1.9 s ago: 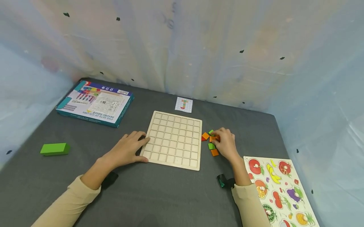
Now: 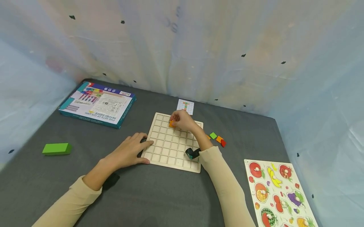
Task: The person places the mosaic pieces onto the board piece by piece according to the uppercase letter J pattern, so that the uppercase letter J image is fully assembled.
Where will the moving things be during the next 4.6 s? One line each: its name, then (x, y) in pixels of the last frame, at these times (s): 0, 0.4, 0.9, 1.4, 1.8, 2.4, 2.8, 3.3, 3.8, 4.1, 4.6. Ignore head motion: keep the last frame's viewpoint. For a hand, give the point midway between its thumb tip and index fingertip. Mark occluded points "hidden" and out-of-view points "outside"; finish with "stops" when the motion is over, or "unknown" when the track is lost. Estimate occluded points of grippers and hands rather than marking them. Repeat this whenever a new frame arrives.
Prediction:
right hand: (168, 123) (167, 124) (167, 123) (168, 124) (177, 122) (210, 133) (210, 134) (211, 134) (216, 138) stops

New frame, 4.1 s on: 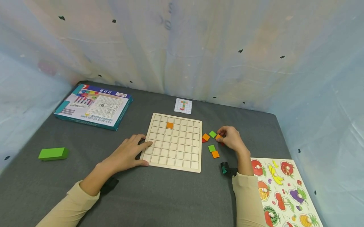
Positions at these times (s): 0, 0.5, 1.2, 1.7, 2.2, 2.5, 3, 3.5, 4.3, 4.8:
orange square mosaic tile: (218, 137) (218, 136) (206, 127) (184, 126) stops
right hand: (215, 137) (214, 136) (203, 127) (182, 125) (180, 126) (179, 127) (179, 126) (179, 127) (179, 127) (195, 123)

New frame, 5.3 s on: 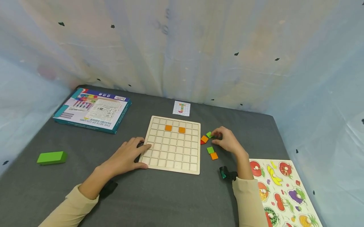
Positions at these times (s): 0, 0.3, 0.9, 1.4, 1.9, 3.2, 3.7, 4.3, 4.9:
green square mosaic tile: (210, 150) (210, 149) (210, 150) (210, 150) (211, 150) (175, 127) stops
right hand: (210, 140) (208, 149) (208, 150) (208, 151) (208, 151) (170, 127) stops

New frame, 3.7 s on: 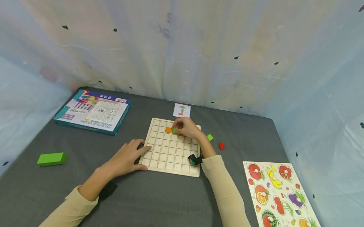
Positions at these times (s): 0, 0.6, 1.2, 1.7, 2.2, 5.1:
orange square mosaic tile: hidden hidden hidden hidden (204, 141) (174, 137)
right hand: (171, 131) (171, 130) (171, 130) (172, 131) (200, 134) (169, 135)

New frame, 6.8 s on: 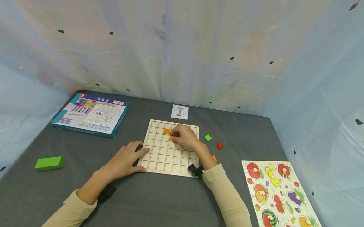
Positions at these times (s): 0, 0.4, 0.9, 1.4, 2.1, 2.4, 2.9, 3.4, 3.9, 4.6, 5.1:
green square mosaic tile: (208, 137) (208, 137) (207, 137) (207, 137) (207, 138) (207, 138) (208, 138) (207, 139) (205, 135) (171, 144) (171, 144)
right hand: (168, 138) (174, 134) (204, 135) (204, 137) (203, 138) (203, 138) (204, 139) (203, 140) (199, 137) (166, 143) (167, 144)

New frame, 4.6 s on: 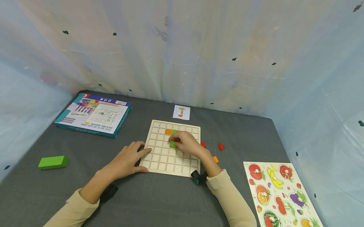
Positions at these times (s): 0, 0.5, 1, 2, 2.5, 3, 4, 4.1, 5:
right hand: (168, 144) (169, 144) (169, 144) (169, 146) (169, 146) (175, 142) (210, 160) stops

